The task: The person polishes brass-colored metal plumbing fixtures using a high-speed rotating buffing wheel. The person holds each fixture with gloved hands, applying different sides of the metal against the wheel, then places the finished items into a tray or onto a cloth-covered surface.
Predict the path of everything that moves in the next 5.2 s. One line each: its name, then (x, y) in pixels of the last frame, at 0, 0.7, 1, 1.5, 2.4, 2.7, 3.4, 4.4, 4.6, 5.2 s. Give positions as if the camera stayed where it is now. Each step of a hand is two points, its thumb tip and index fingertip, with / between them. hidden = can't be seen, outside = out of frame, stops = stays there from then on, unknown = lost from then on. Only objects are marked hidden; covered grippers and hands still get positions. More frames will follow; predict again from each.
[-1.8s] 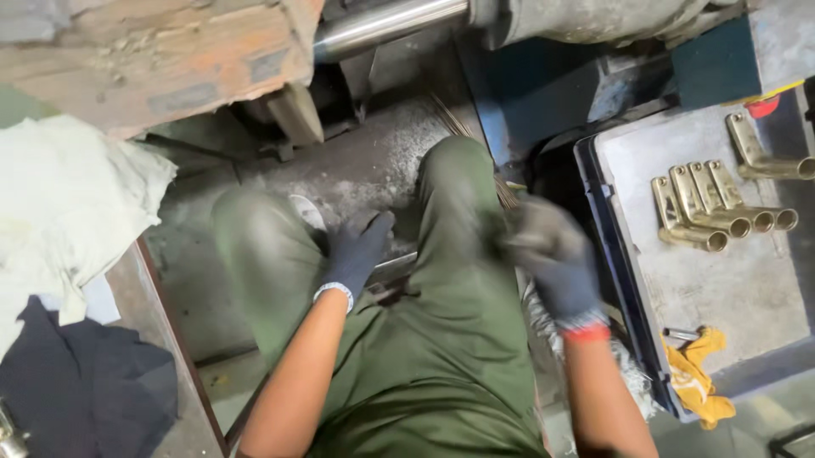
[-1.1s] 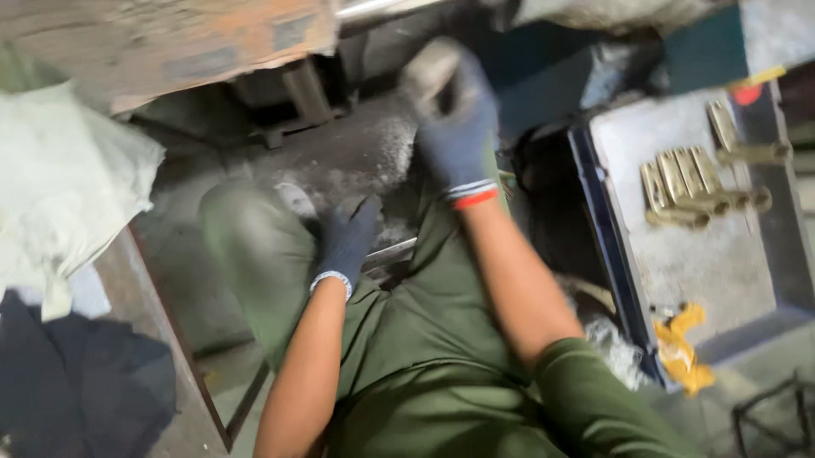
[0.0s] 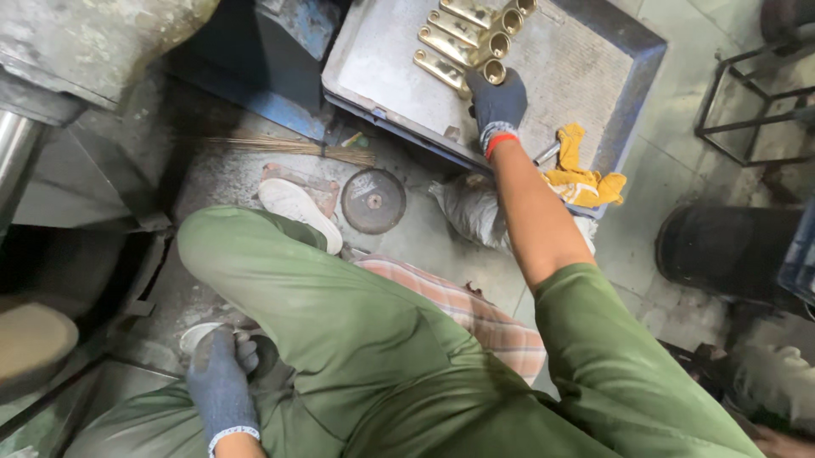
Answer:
brass faucet body: (461, 79) (315, 288) (266, 379) (269, 408) (134, 358) (93, 333) (109, 320) (94, 364) (89, 358) (85, 367)
left hand: (224, 332)/(238, 331) (258, 358)/(262, 328) (202, 457)/(206, 427) (228, 428)/(258, 371) (132, 400)/(124, 380) (72, 371)/(65, 353) (38, 361)/(64, 350) (52, 406)/(24, 391) (36, 389)/(28, 376) (32, 396)/(41, 386)
right hand: (466, 67)/(482, 78) (344, 280)/(333, 240) (318, 392)/(271, 347) (304, 452)/(262, 419) (174, 301)/(159, 295) (102, 279)/(105, 280) (118, 239)/(131, 256) (116, 270)/(127, 286) (115, 268)/(129, 287) (114, 275)/(124, 295)

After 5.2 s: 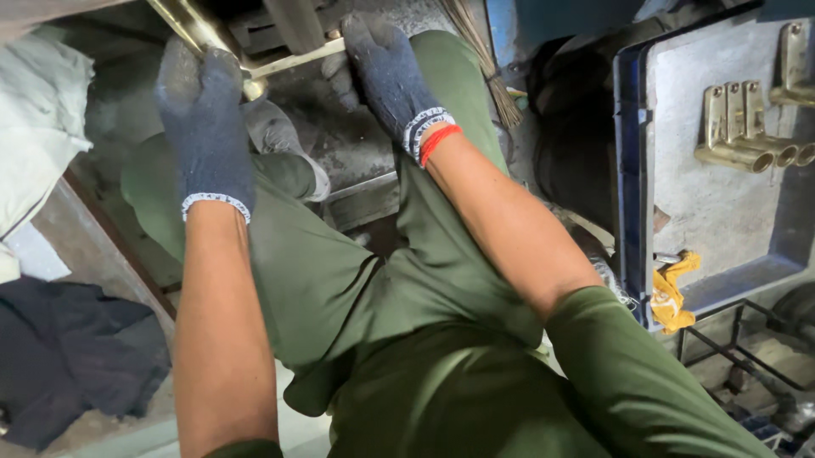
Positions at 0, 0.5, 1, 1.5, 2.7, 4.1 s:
brass faucet body: (255, 69) (256, 69) (275, 62) (244, 73) (235, 97) (340, 282)
left hand: (222, 52)/(232, 51) (224, 57)/(232, 56) (246, 51)/(253, 53) (218, 66)/(219, 41) (214, 90)/(184, 61) (345, 322)/(294, 300)
right hand: (350, 17)/(334, 42) (349, 19)/(335, 57) (369, 15)/(355, 55) (337, 20)/(321, 47) (322, 23)/(311, 43) (433, 196)/(391, 171)

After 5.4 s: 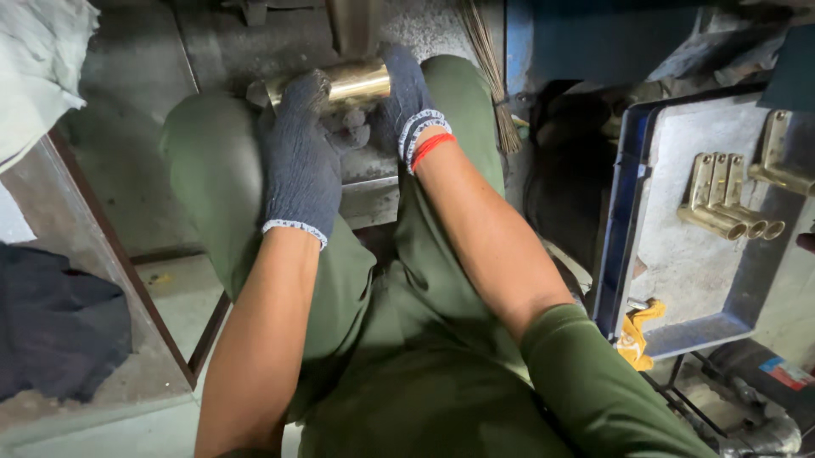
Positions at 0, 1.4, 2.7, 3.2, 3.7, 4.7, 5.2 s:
brass faucet body: (344, 87) (471, 319) (501, 305) (527, 301) (526, 297) (448, 265) (465, 270)
left hand: (315, 81)/(315, 77) (487, 397)/(501, 361) (520, 384)/(528, 334) (530, 395)/(547, 348) (557, 407)/(561, 352) (403, 329)/(393, 272) (435, 336)/(427, 289)
right hand: (357, 65)/(359, 27) (458, 245)/(464, 208) (489, 251)/(493, 221) (501, 248)/(516, 220) (500, 245)/(505, 213) (541, 271)/(527, 206) (445, 324)/(412, 278)

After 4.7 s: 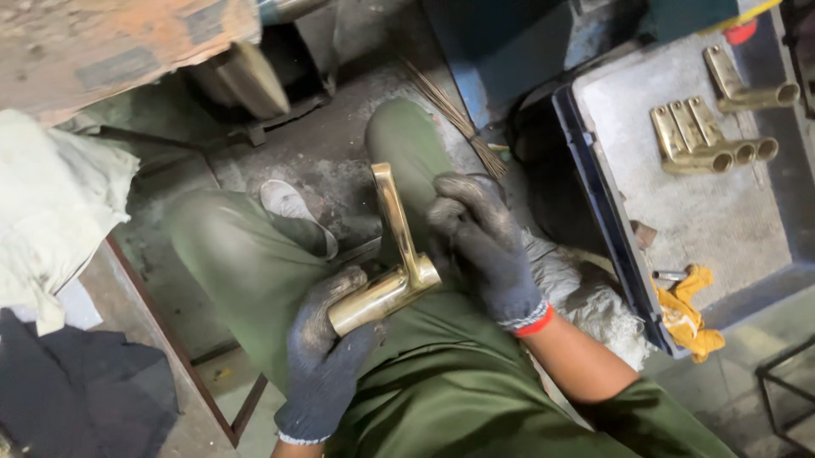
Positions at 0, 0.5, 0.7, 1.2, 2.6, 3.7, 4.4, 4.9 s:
brass faucet body: (401, 261) (405, 255) (405, 253) (404, 248) (327, 164) (342, 183) (338, 180) (325, 179)
left hand: (372, 324)/(356, 278) (386, 314)/(365, 271) (394, 315)/(361, 270) (285, 274)/(270, 246) (272, 153)/(264, 131) (260, 150)/(263, 136) (288, 131)/(301, 121) (274, 139)/(288, 131)
right hand: (458, 232)/(439, 187) (403, 308)/(374, 280) (392, 304)/(368, 280) (401, 291)/(379, 270) (317, 200)/(310, 200) (339, 224)/(345, 227) (373, 201)/(345, 176) (370, 199)/(340, 170)

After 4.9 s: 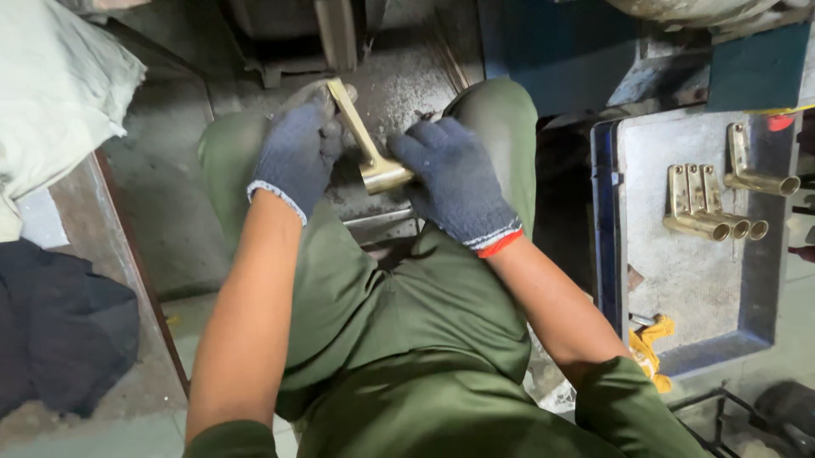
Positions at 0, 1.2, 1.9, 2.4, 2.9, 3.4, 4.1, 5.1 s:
brass faucet body: (369, 153) (357, 153) (355, 120) (359, 105) (384, 239) (395, 298) (365, 92) (355, 92)
left hand: (323, 94)/(339, 90) (336, 121)/(336, 107) (326, 113)/(335, 105) (329, 65)/(352, 59) (319, 176)/(324, 151) (343, 231)/(347, 189) (332, 105)/(355, 121) (327, 100)/(346, 130)
right hand: (412, 186)/(393, 149) (395, 190)/(376, 133) (392, 130)/(374, 98) (385, 109)/(373, 80) (405, 266)/(402, 229) (418, 330)/(403, 290) (374, 129)/(376, 102) (371, 125)/(377, 117)

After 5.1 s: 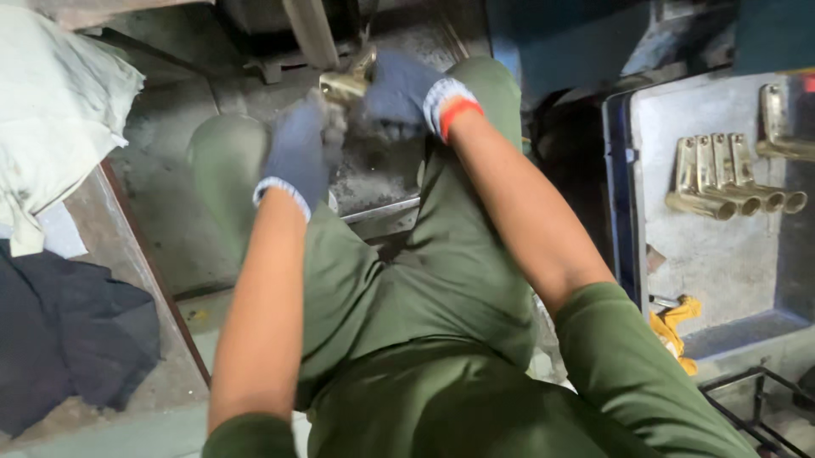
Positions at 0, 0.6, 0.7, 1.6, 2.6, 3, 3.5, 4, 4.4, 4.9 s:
brass faucet body: (346, 81) (437, 252) (434, 250) (317, 92) (318, 109) (416, 262) (431, 262) (398, 260) (355, 147) (326, 89)
left hand: (318, 93)/(339, 122) (312, 252)/(333, 217) (312, 252)/(325, 215) (229, 20)/(233, 27) (254, 51)/(275, 61) (311, 219)/(321, 171) (322, 237)/(336, 174) (251, 238)/(300, 189) (232, 167)/(267, 143) (220, 129)/(248, 113)
right hand: (366, 114)/(373, 105) (491, 315)/(439, 275) (486, 316)/(432, 268) (305, 122)/(294, 116) (300, 114)/(286, 114) (396, 312)/(366, 295) (402, 293)/(392, 291) (413, 286)/(410, 244) (378, 152)/(382, 116) (343, 100)/(342, 64)

